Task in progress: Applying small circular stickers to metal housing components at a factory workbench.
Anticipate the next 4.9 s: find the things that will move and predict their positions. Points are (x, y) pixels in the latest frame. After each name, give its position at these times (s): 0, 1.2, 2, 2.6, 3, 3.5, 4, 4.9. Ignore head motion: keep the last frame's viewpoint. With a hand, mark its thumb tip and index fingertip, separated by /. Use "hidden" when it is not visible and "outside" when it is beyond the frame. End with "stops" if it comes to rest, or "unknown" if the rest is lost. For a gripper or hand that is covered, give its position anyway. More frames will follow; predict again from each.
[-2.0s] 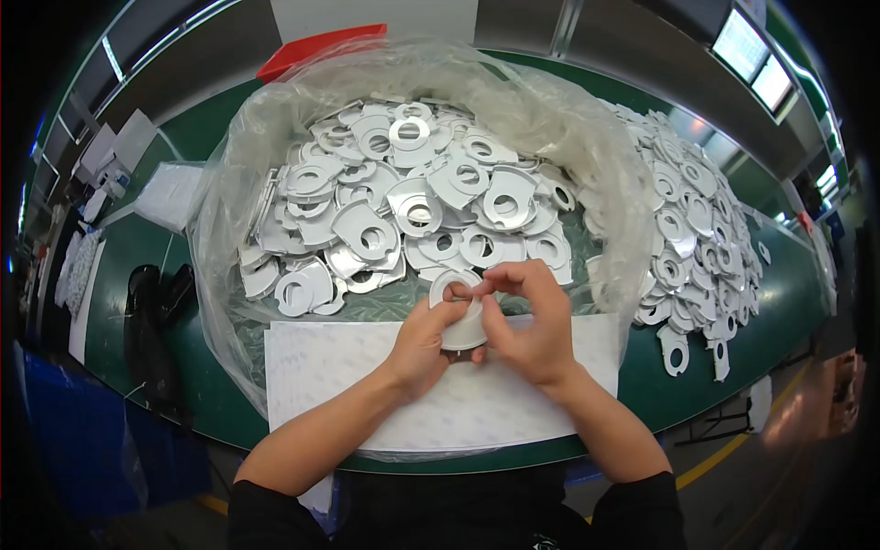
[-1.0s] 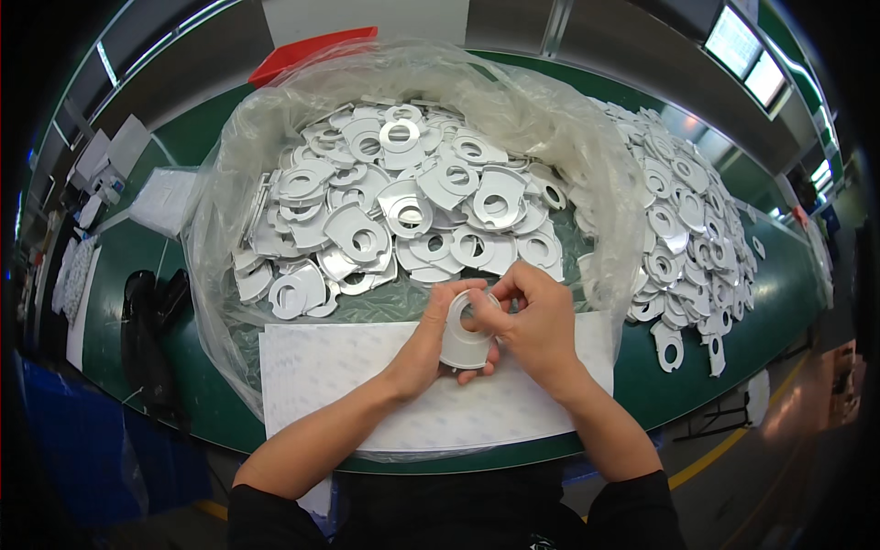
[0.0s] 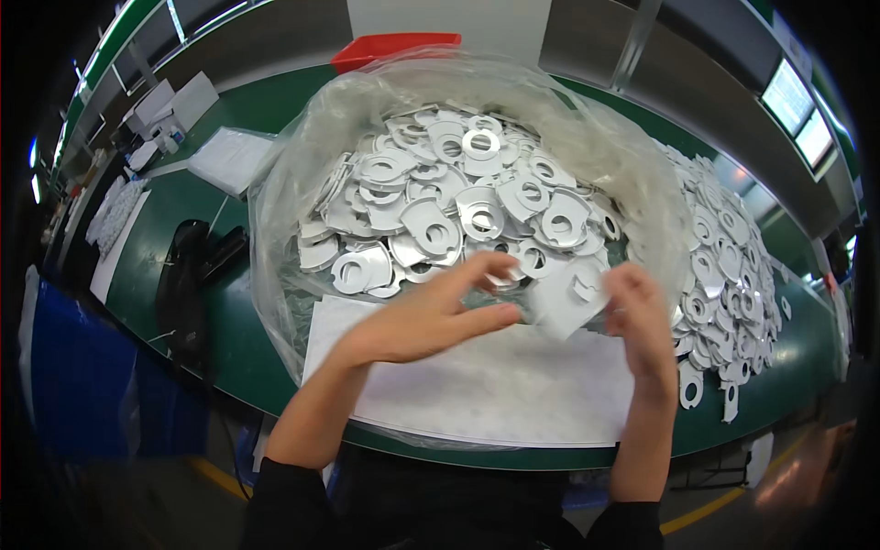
silver metal housing plate: (362, 268) (392, 256) (485, 276) (483, 283) (488, 291) (491, 304) stops
left hand: (516, 316)/(512, 271) (396, 262)/(398, 246) (458, 294)/(456, 277) (429, 235)/(486, 260) (459, 257)/(506, 278) (483, 265)/(515, 295) (468, 261)/(521, 297) (467, 262)/(519, 300)
right hand: (606, 276)/(603, 292) (463, 422)/(464, 405) (465, 425)/(456, 401) (467, 425)/(467, 405) (484, 442)/(486, 435) (581, 293)/(576, 292) (532, 291)/(527, 293) (520, 293)/(515, 296)

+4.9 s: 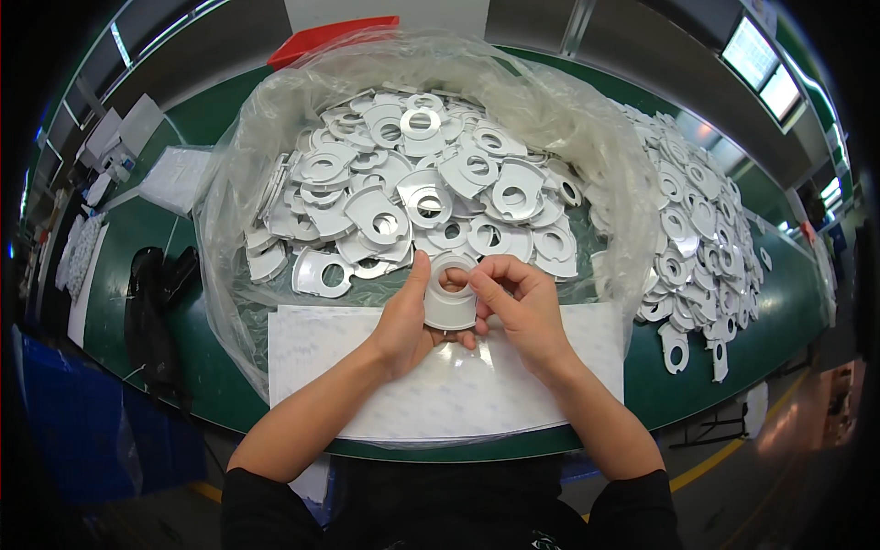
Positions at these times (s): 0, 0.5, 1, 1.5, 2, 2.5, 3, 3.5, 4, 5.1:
silver metal housing plate: (451, 291) (450, 293) (455, 297) (464, 314) (463, 314) (466, 320) hidden hidden hidden hidden
silver metal housing plate: (377, 216) (377, 216) (377, 216) (377, 216) (377, 216) (377, 216) (376, 217) (401, 241) (405, 253) (449, 294)
left hand: (416, 250)/(477, 283) (455, 276)/(475, 289) (463, 290)/(477, 283) (442, 264)/(490, 291) (427, 248)/(492, 292) (430, 244)/(488, 288) (371, 245)/(381, 226) (361, 214)/(393, 239) (362, 236)/(401, 250) (414, 254)/(473, 278)
right hand: (475, 277)/(471, 280) (473, 282)/(471, 280) (490, 275)/(485, 261) (478, 283)/(499, 297) (483, 311)/(503, 300) (501, 277)/(508, 295) (602, 233)/(594, 216) (441, 352)/(439, 317) (445, 355)/(443, 321) (478, 270)/(488, 263)

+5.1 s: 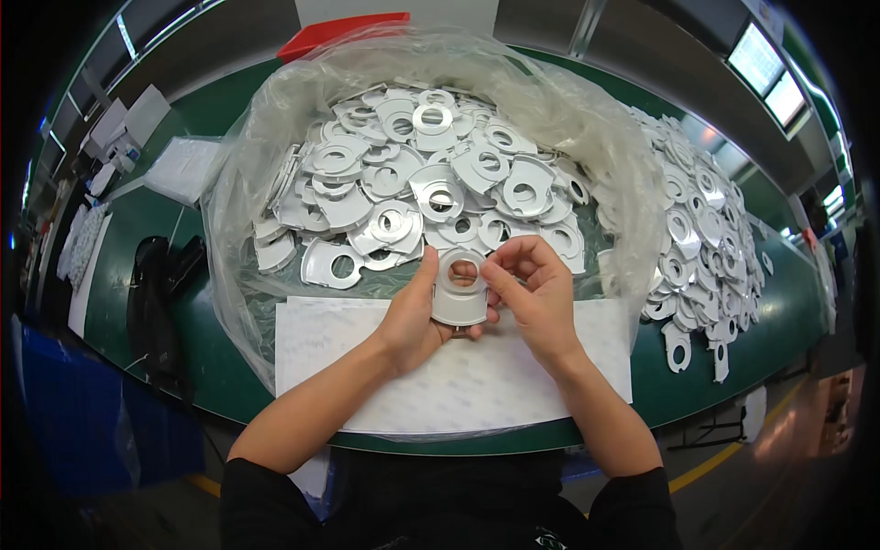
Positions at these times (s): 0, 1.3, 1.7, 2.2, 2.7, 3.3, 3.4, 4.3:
silver metal housing plate: (459, 287) (460, 289) (457, 289) (464, 295) (471, 309) (468, 311) (469, 312) (464, 307)
left hand: (425, 247)/(483, 272) (437, 250)/(480, 278) (465, 281)/(478, 281) (473, 290)/(484, 287) (440, 252)/(498, 302) (431, 244)/(485, 305) (434, 245)/(485, 304) (425, 244)/(483, 302)
right hand: (490, 264)/(499, 258) (483, 271)/(495, 267) (482, 276)/(491, 267) (496, 275)/(488, 267) (481, 280)/(502, 288) (496, 304)/(508, 292) (500, 292)/(508, 290) (499, 287)/(495, 283)

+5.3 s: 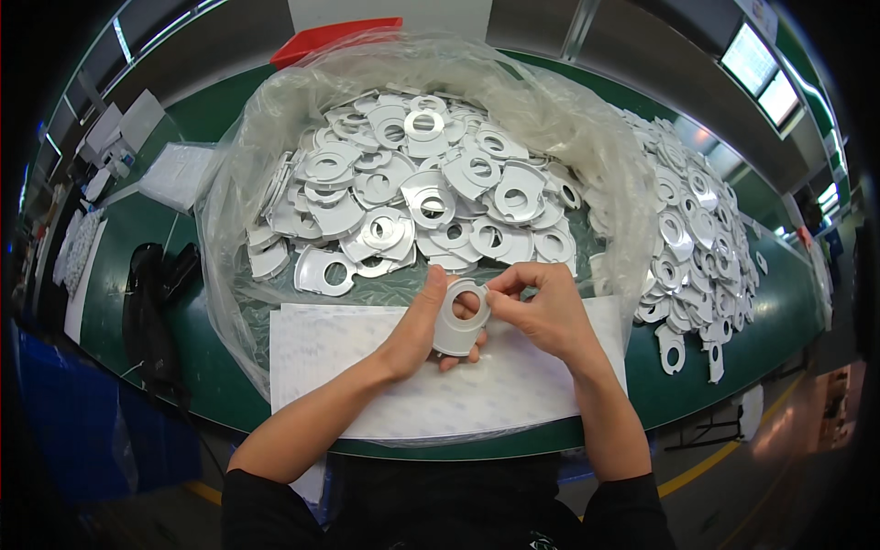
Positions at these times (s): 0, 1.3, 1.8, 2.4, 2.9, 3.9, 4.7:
left hand: (427, 259)/(481, 312) (418, 265)/(477, 304) (410, 264)/(475, 289) (441, 255)/(493, 289) (302, 172)/(287, 160) (412, 217)/(394, 220) (486, 294)/(495, 275)
right hand: (491, 298)/(492, 294) (487, 297)/(481, 287) (473, 308)/(474, 283) (505, 280)/(506, 283) (649, 213)/(650, 200) (412, 419)/(396, 392) (470, 483)/(487, 468)

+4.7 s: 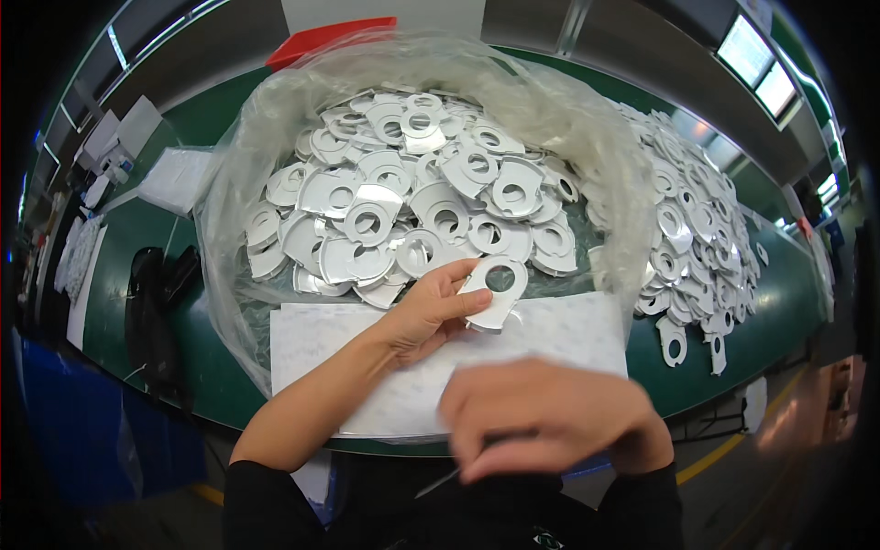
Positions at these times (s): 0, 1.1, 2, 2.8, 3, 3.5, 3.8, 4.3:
silver metal housing plate: (492, 291) (470, 281) (468, 282) (469, 282) (467, 280) (476, 290) stops
left hand: (487, 289)/(496, 271) (429, 236)/(487, 270) (429, 236)/(483, 274) (428, 239)/(479, 269) (425, 239)/(475, 269) (441, 241)/(490, 283) (453, 244)/(500, 286) (448, 239)/(487, 285)
right hand: (472, 477)/(489, 462) (497, 271)/(496, 278) (491, 271)/(493, 274) (490, 275)/(496, 272) (497, 273)/(503, 255) (505, 267)/(502, 270) (491, 267)/(509, 283) (490, 289)/(516, 279)

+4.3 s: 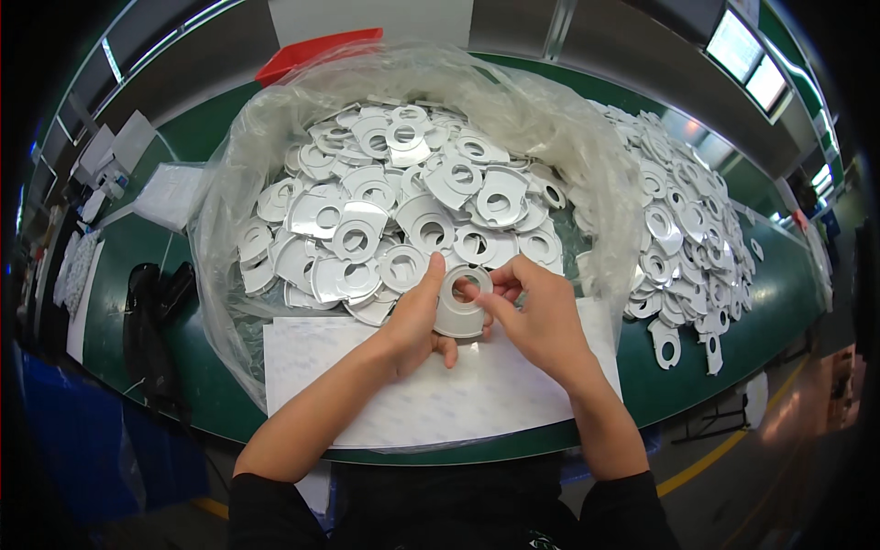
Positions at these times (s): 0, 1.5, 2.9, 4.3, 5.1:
silver metal housing plate: hidden (415, 262) (442, 290) (440, 291) (451, 301)
left hand: (432, 250)/(473, 294) (371, 218)/(410, 252) (411, 246)/(467, 279) (438, 259)/(459, 283) (452, 271)/(472, 271)
right hand: (474, 299)/(500, 288) (403, 389)/(397, 368) (468, 280)/(469, 285) (463, 280)/(466, 285) (471, 270)/(480, 279)

